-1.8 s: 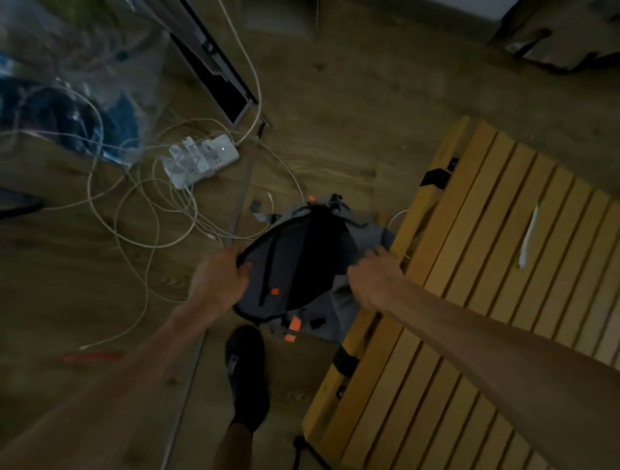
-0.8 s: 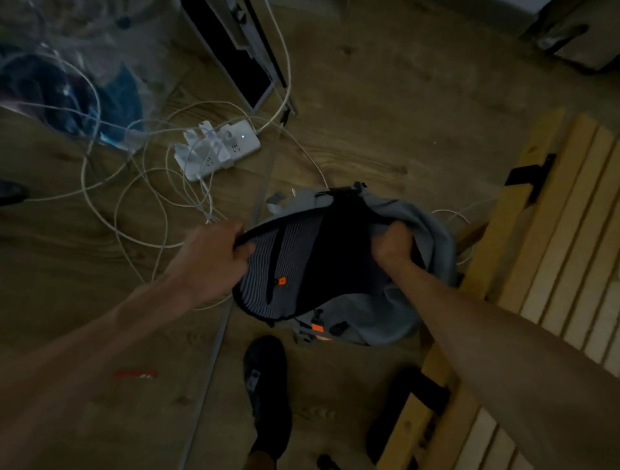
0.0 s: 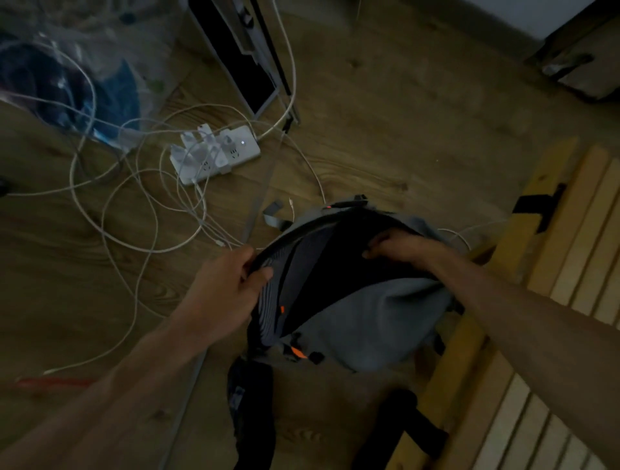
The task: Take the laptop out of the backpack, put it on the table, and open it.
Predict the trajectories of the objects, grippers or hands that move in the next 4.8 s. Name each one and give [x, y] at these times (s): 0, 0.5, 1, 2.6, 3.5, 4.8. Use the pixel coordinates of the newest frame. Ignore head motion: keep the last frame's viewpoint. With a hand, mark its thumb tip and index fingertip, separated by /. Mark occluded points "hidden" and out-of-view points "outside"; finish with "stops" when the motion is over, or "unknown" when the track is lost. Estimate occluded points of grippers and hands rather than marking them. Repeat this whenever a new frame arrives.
gray backpack: [349, 289] [322, 281] [340, 267] [333, 283] stops
gray laptop: hidden hidden [391, 313] outside outside outside
left hand: [269, 265]/[257, 279] [267, 257]/[265, 263] [279, 297]/[278, 305] outside outside outside
right hand: [364, 255]/[362, 247] [320, 288]/[313, 285] [412, 328]/[438, 338] outside outside outside

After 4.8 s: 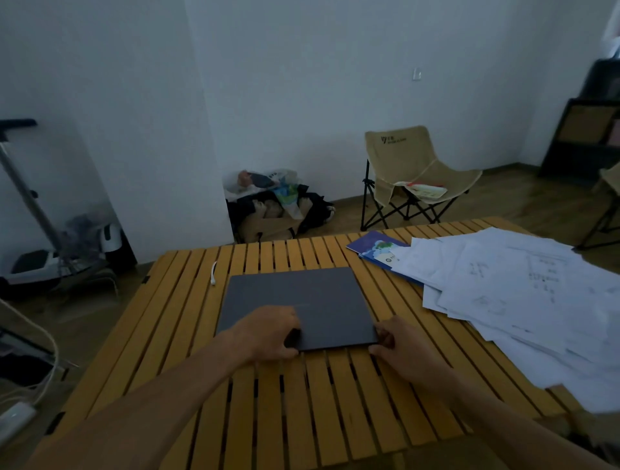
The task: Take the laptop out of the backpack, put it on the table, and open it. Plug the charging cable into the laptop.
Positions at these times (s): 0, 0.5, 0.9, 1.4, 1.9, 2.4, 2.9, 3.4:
gray laptop: [295, 308] [298, 311] [289, 276] stops
white charging cable: [213, 273] [213, 273] [213, 273] [213, 273] [213, 273] [214, 266] [215, 267] [192, 278]
left hand: [302, 350]/[302, 330] [299, 305]/[303, 303] [283, 188]/[280, 191] [229, 231]/[231, 193] [239, 226]/[242, 189] [211, 269]/[212, 279] [215, 277]/[212, 285] [201, 292]/[202, 291]
right hand: [368, 346]/[370, 338] [371, 346]/[361, 316] [369, 335]/[353, 313] [350, 331]/[348, 303] [339, 330]/[342, 297] [337, 330]/[342, 296] [337, 330]/[341, 297] [332, 320]/[342, 295]

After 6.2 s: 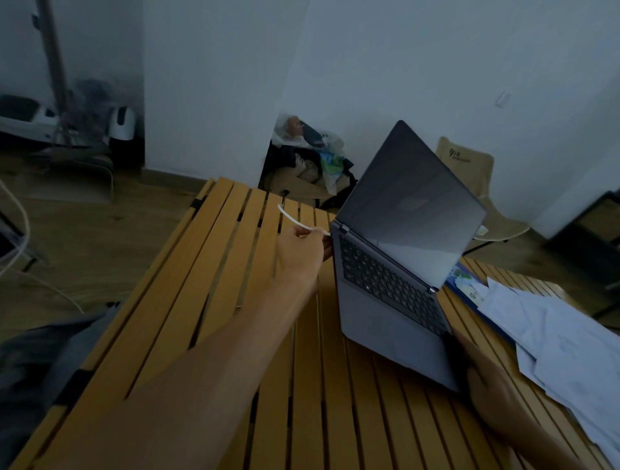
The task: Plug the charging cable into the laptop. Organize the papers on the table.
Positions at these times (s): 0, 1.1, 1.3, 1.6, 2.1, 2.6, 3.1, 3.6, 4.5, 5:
gray laptop: hidden hidden hidden [389, 266] [384, 269] [374, 272] [382, 271] [374, 268] [365, 264] [365, 264]
white charging cable: hidden hidden hidden [292, 220] [274, 228] [266, 228] stops
sheet with handwritten notes: [584, 354] [584, 354] [584, 354] [584, 354] [584, 354] [584, 354] [584, 354] [584, 354] [584, 354] [586, 394]

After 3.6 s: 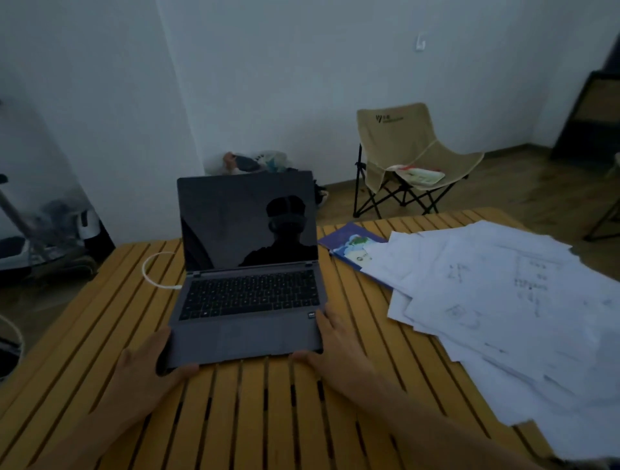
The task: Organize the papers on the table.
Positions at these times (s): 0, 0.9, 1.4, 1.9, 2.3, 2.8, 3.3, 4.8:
sheet with handwritten notes: [496, 302] [496, 302] [469, 314] [396, 318] [354, 354] [246, 294] [332, 382] hidden
printed text sheet: hidden hidden hidden hidden hidden [476, 341] [476, 320] outside
left hand: [194, 358]/[167, 325] [478, 353]/[462, 319] [478, 389]/[458, 357] [357, 317]/[356, 321] [309, 336]/[315, 346] [236, 304]/[240, 311] [287, 357]/[297, 360] [358, 345]/[351, 293]
right hand: [293, 349]/[320, 302] [525, 337]/[538, 316] [569, 324]/[569, 330] [467, 313]/[460, 326] [410, 339]/[429, 358] [469, 322]/[459, 327] [366, 249]/[351, 250] [447, 366]/[436, 361]

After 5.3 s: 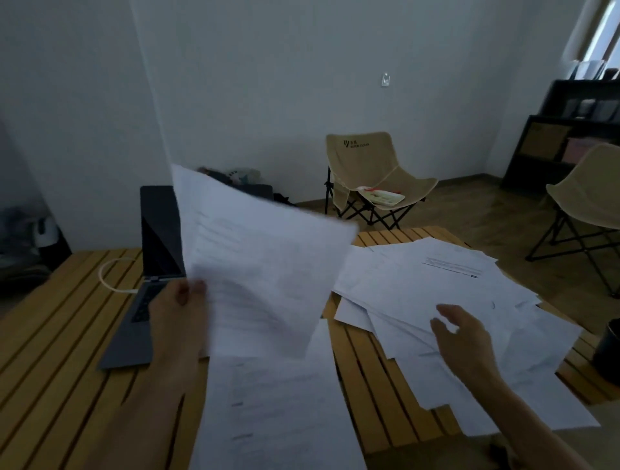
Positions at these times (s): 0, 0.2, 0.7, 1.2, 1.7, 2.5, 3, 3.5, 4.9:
printed text sheet: [262, 269] [269, 286] [282, 338] [287, 419] [297, 401] [243, 338] hidden hidden hidden
mostly blank sheet with short printed heading: [431, 291] [431, 291] [431, 291] [457, 301] [456, 303] [321, 331] [288, 348] [288, 348] hidden
printed sheet with portrait photo: hidden hidden hidden hidden hidden hidden hidden [412, 310] [297, 366]
left hand: [202, 280]/[206, 292] [210, 303]/[216, 317] [224, 292]/[232, 302] [302, 348]/[317, 348] outside/[318, 451] [248, 353]/[251, 373] [234, 355]/[221, 337] [260, 368]/[246, 342] [243, 342]/[225, 322]
right hand: [432, 316]/[438, 304] [413, 330]/[436, 304] [419, 328]/[428, 323] [432, 332]/[431, 333] [442, 340]/[431, 327] [367, 392]/[334, 365] [371, 328]/[375, 308] [403, 322]/[400, 326] [440, 303]/[461, 300]

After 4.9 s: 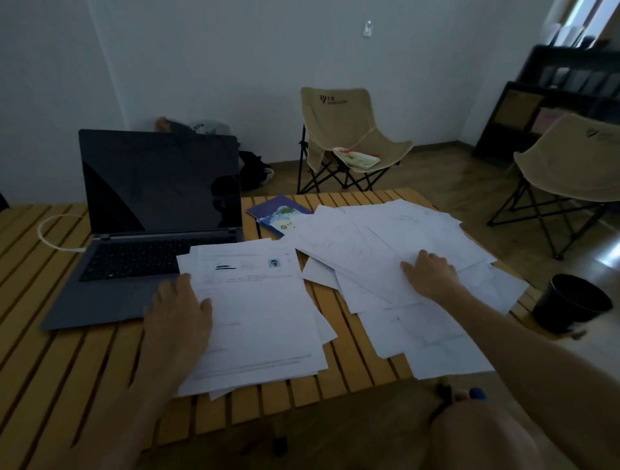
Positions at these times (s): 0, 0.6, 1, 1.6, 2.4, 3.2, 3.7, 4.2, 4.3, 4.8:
printed letter with round stamp: [426, 237] [408, 250] [407, 266] [412, 250] [439, 226] [276, 215] [307, 285] [250, 313] [249, 320] [249, 320]
left hand: [205, 300]/[185, 280] [324, 306]/[320, 276] [336, 340]/[338, 312] [364, 304]/[360, 279] [423, 269]/[395, 230] [226, 210]/[224, 208] [287, 304]/[292, 298] [203, 305]/[190, 277] [205, 314]/[187, 282] [271, 301]/[270, 282]
right hand: [404, 262]/[424, 259] [408, 287]/[414, 299] [449, 272]/[459, 269] [466, 241]/[465, 243] [490, 173]/[492, 171] [380, 239]/[372, 258] [329, 283]/[330, 279] [339, 273]/[354, 259] [344, 287]/[375, 260] [360, 281]/[376, 275]

